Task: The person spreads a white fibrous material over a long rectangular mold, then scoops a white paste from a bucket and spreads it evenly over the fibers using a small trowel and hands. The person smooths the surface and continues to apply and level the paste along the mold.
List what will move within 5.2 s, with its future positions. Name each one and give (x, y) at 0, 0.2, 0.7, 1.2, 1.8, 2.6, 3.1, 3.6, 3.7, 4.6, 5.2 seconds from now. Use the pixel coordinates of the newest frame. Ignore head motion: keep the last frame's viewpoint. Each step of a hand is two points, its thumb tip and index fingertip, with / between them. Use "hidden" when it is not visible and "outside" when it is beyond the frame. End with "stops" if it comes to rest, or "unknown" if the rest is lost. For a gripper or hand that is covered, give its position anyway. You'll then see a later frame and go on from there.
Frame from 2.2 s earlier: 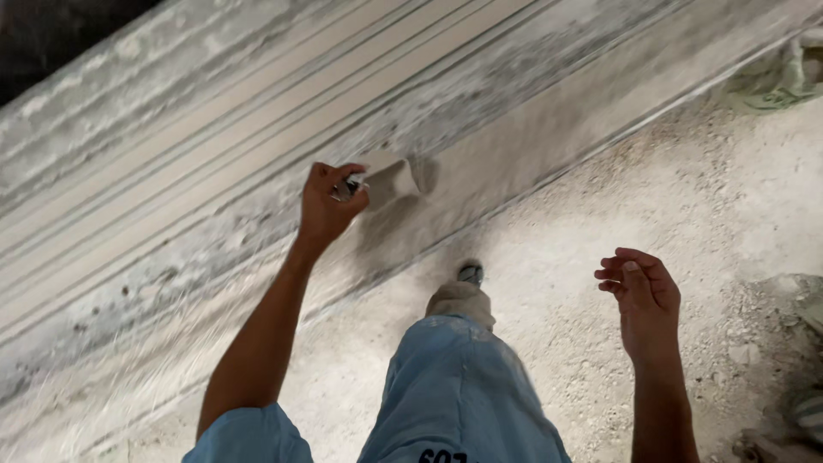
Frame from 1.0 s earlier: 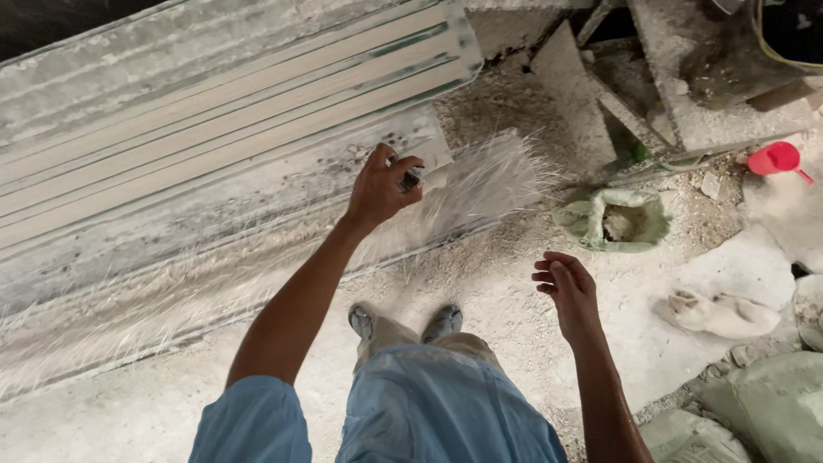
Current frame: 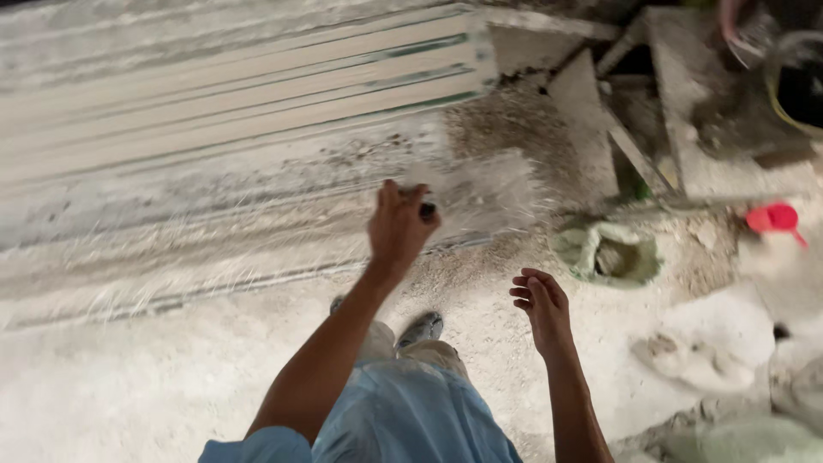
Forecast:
small rectangular plaster-coated scoop: (428, 195) (449, 211) (212, 237) (38, 300) outside outside outside outside outside outside outside
left hand: (441, 217)/(430, 192) (453, 229)/(441, 203) (235, 254)/(209, 235) (22, 321)/(43, 304) outside outside outside outside outside outside outside
right hand: (535, 281)/(526, 273) (530, 266)/(520, 258) (400, 258)/(394, 253) (189, 267)/(186, 266) outside outside outside outside outside outside outside

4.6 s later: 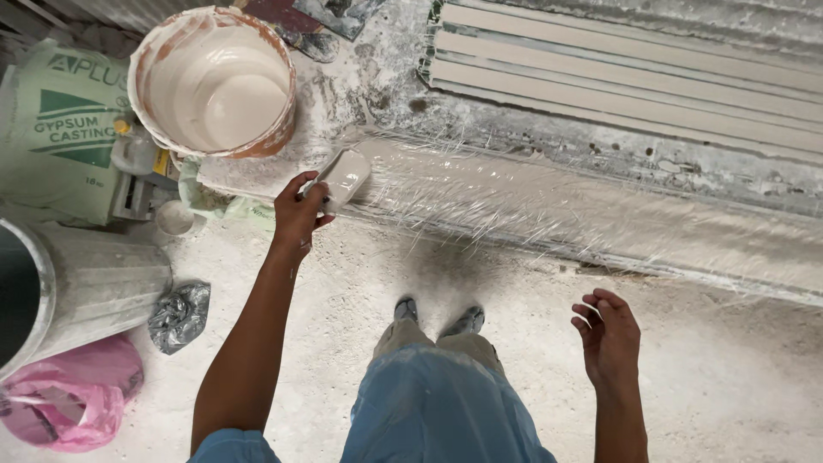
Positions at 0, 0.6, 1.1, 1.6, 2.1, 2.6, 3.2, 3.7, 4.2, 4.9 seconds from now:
small rectangular plaster-coated scoop: (339, 180) (360, 180) (473, 182) (668, 176) outside outside outside outside outside outside
left hand: (323, 185)/(319, 175) (348, 180)/(342, 168) (450, 177)/(444, 162) (613, 171)/(606, 151) (784, 190)/(782, 167) outside outside outside outside outside
right hand: (604, 304)/(598, 294) (617, 321)/(613, 312) (685, 345)/(680, 334) (807, 388)/(800, 374) outside outside outside outside outside outside

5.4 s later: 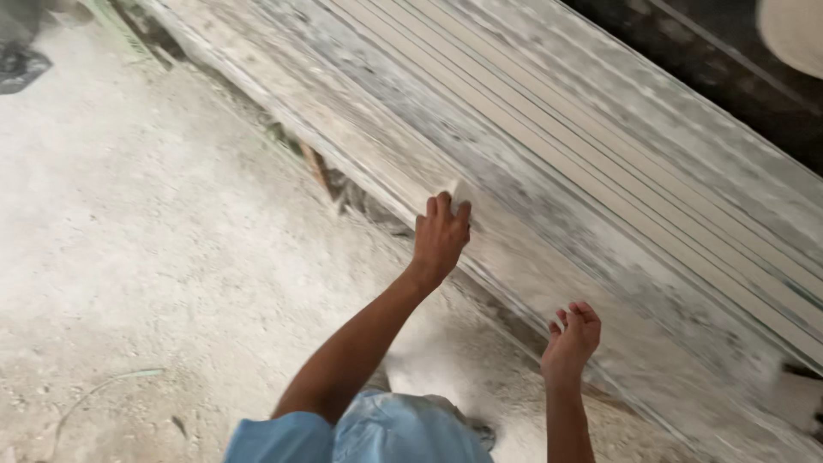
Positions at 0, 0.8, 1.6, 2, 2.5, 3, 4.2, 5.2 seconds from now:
small rectangular plaster-coated scoop: (457, 201) (284, 87) outside outside outside outside outside hidden
left hand: (463, 225)/(464, 201) (285, 110)/(275, 82) outside outside (61, 4)/(73, 8) (89, 23)/(83, 22) (101, 13)/(89, 10) (192, 74)/(169, 70)
right hand: (569, 309)/(577, 304) (406, 146)/(407, 139) outside outside outside outside outside (305, 36)/(303, 11)

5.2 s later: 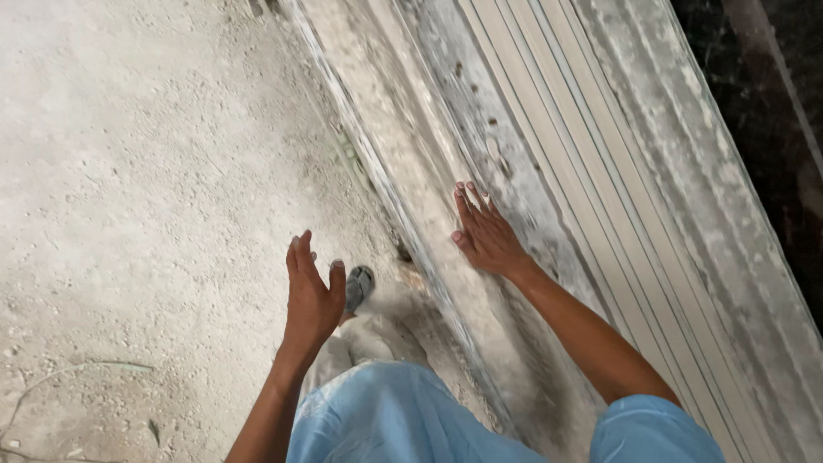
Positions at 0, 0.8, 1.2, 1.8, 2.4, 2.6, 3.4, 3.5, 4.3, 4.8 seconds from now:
left hand: (338, 262)/(306, 231) outside outside outside outside outside outside outside outside outside
right hand: (454, 232)/(460, 189) outside/(613, 421) outside outside outside outside outside outside outside outside

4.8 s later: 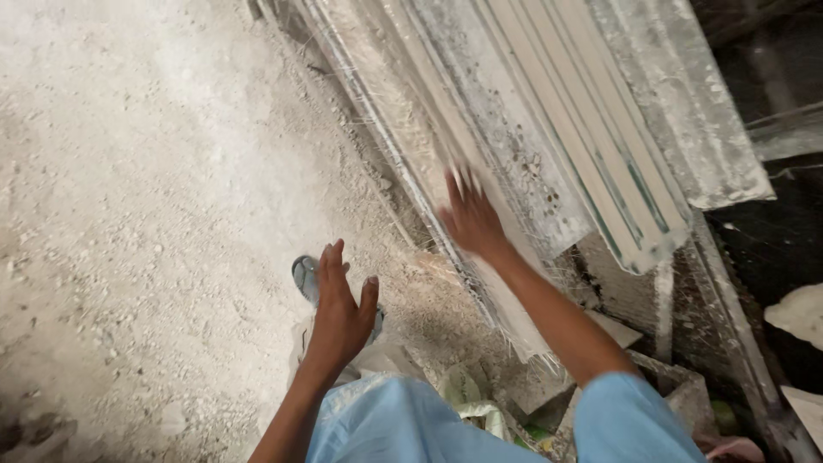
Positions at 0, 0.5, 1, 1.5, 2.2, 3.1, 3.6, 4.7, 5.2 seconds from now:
left hand: (373, 279)/(338, 241) (376, 245)/(343, 203) (310, 166)/(278, 129) (215, 35)/outside outside outside outside outside outside
right hand: (440, 209)/(453, 170) (434, 207)/(459, 171) (356, 84)/(380, 36) outside outside outside outside outside outside

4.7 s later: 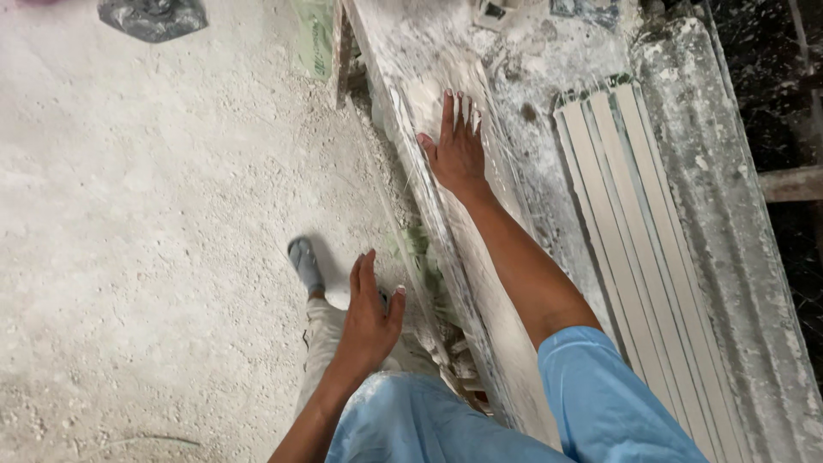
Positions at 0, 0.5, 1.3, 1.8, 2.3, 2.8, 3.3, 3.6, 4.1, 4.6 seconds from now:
left hand: (400, 288)/(370, 249) (354, 177)/(333, 134) (368, 146)/(364, 100) (417, 85)/(438, 77) (405, 83)/(426, 73) (428, 80)/(457, 111) (455, 151)/(482, 177) (476, 194)/(497, 215) (506, 279)/(525, 286) (511, 362)/(527, 371)
right hand: (419, 136)/(452, 92) (411, 75)/(438, 40) (411, 141)/(431, 109) (400, 140)/(426, 116) (403, 109)/(438, 110) (430, 147)/(459, 169) (449, 174)/(470, 196) (470, 208)/(488, 226) (484, 289)/(502, 302) (490, 374)/(508, 385)

